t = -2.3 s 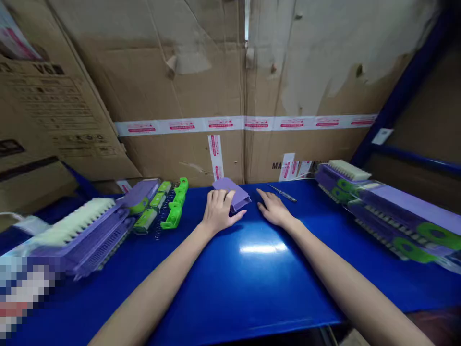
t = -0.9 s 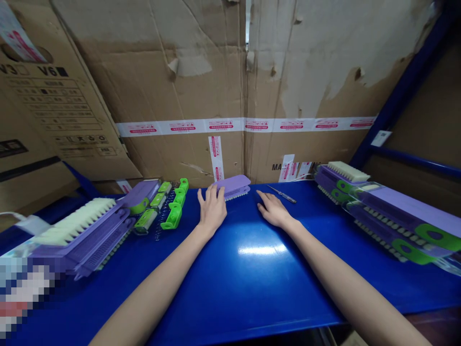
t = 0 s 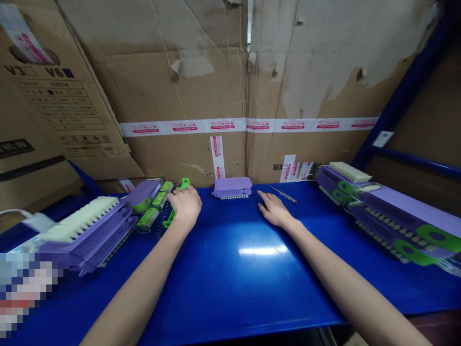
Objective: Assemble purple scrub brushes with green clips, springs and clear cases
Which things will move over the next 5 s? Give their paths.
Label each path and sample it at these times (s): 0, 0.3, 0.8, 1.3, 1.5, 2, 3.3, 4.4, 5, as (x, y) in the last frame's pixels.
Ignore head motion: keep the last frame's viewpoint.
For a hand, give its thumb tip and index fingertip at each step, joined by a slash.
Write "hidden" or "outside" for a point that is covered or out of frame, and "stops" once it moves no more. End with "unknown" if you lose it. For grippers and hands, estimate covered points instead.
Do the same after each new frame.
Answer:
green end clip with hole: (169, 220) (171, 219) (170, 218) (168, 217) (169, 217) hidden (246, 202) (256, 194) (255, 198)
left hand: (195, 193)/(188, 193) (192, 203)/(193, 198) (191, 206)/(194, 201) (193, 210)/(193, 202) (193, 208)/(194, 202) (225, 206)/(225, 202) (238, 200)/(237, 190) (228, 201)/(231, 195) (231, 204)/(231, 199)
right hand: (260, 204)/(258, 191) (260, 203)/(258, 191) (260, 203)/(258, 191) (260, 203)/(258, 191) (260, 204)/(258, 192) (260, 204)/(258, 192) (248, 203)/(248, 190) (259, 191)/(264, 187) (256, 196)/(259, 187)

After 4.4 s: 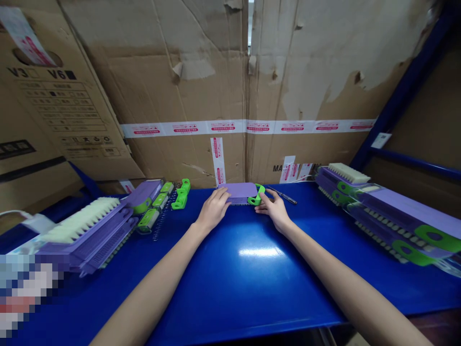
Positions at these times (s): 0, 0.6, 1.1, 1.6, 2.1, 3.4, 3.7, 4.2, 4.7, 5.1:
purple scrub brush body: (237, 193) (238, 194) (235, 199) (229, 202) (230, 203) (230, 201) (231, 201) (235, 195) (233, 192) (236, 190)
green end clip with hole: (256, 195) (255, 199) (252, 201) (249, 203) (249, 202) (247, 198) (247, 196) (248, 202) (245, 197) (250, 190)
left hand: (229, 201)/(231, 196) (231, 205)/(231, 200) (244, 211)/(239, 186) (241, 210)/(240, 193) (242, 211)/(243, 193) (241, 210)/(240, 193) (244, 210)/(240, 188) (238, 205)/(231, 188) (234, 202)/(225, 189) (240, 208)/(234, 193)
right hand: (259, 192)/(264, 188) (256, 197)/(259, 188) (249, 207)/(254, 187) (247, 210)/(250, 189) (248, 209)/(251, 190) (247, 208)/(251, 190) (247, 204)/(252, 189) (257, 194)/(259, 187) (253, 203)/(250, 190) (253, 204)/(251, 188)

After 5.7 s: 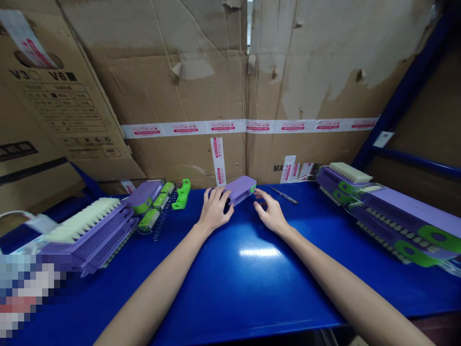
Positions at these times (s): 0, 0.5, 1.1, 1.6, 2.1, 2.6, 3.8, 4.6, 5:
metal coil spring: (158, 229) (158, 229) hidden hidden (171, 196) (232, 212) (236, 206) stops
small green slotted cap: (149, 219) (149, 219) hidden hidden hidden hidden (149, 206) (149, 206) (161, 200)
clear case with white roller: (146, 228) (146, 228) (146, 228) (146, 228) (146, 228) (146, 228) hidden (156, 225) (154, 225)
left hand: (232, 203)/(231, 192) (223, 197)/(223, 187) (179, 197)/(173, 198) (165, 226)/(166, 224) (169, 201)/(167, 201) (223, 215)/(229, 209) (156, 214)/(152, 214) (146, 217)/(150, 210) (156, 203)/(159, 196)
right hand: (256, 203)/(252, 188) (253, 207)/(249, 191) (254, 206)/(248, 192) (254, 206)/(249, 192) (254, 206)/(248, 191) (244, 220)/(229, 205) (251, 212)/(243, 204) stops

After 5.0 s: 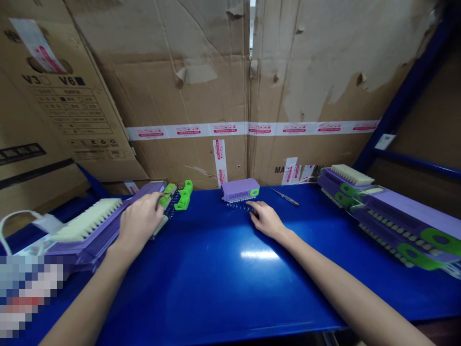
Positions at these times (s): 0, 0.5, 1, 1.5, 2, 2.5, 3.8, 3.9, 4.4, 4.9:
metal coil spring: (238, 207) (246, 201) (251, 197) (263, 195) (269, 193) (271, 195) (265, 205) (264, 205) (264, 205) (257, 207)
small green slotted cap: (164, 201) (237, 217) (237, 205) (242, 208) (245, 206) stops
left hand: (159, 203)/(162, 196) (234, 214)/(241, 211) (234, 203)/(237, 190) (246, 211)/(244, 204) (246, 203)/(250, 200) (249, 206)/(246, 192) (248, 203)/(246, 194) (248, 203)/(247, 194) (249, 206)/(247, 193) (247, 207)/(248, 195)
right hand: (253, 213)/(245, 203) (253, 201)/(251, 205) (253, 198)/(250, 200) (255, 196)/(253, 194) (254, 200)/(256, 196) (253, 202)/(255, 195) (251, 206)/(250, 200) (250, 206)/(249, 201) (250, 205)/(249, 200) (252, 210)/(245, 203)

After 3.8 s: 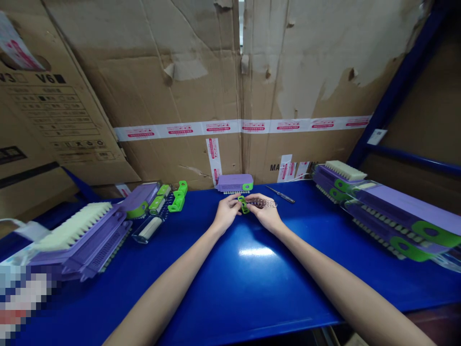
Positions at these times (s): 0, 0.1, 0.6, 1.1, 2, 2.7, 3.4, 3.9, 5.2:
metal coil spring: (261, 204) (259, 204) (259, 203) (253, 206) (254, 204) (254, 203) (248, 201) (248, 202) (249, 195)
left hand: (244, 202)/(242, 194) (244, 202)/(242, 193) (245, 205)/(243, 192) (243, 207)/(244, 194) (244, 206)/(245, 197) (245, 208)/(246, 198) (247, 208)/(247, 197) (250, 209)/(250, 198) (247, 213)/(251, 198)

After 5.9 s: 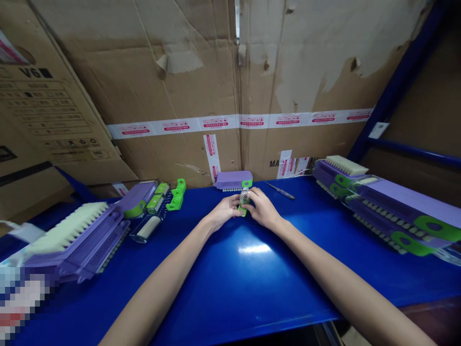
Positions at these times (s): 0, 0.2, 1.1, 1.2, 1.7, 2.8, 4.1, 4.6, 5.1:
purple scrub brush body: (233, 180) (233, 180) (233, 180) (233, 180) (233, 180) (237, 182) (256, 194) (252, 195) (246, 196)
metal coil spring: (244, 198) (244, 199) (233, 203) (252, 200) (252, 201) (232, 183) (224, 192) (226, 195) hidden
small green slotted cap: (243, 208) (243, 208) (243, 205) (244, 206) (244, 205) (219, 201) (200, 194) (211, 200) (225, 202)
left hand: (246, 215)/(251, 197) (248, 216)/(251, 197) (248, 213)/(246, 193) (249, 214)/(248, 195) (249, 212)/(246, 193) (223, 202)/(228, 187) (209, 196)/(214, 194) (219, 196)/(222, 191) (231, 199)/(224, 187)
right hand: (244, 205)/(240, 200) (243, 206)/(240, 201) (247, 204)/(243, 196) (247, 205)/(245, 194) (246, 203)/(247, 192) (253, 199)/(251, 181) (248, 204)/(248, 186) (249, 206)/(249, 184) (246, 209)/(246, 190)

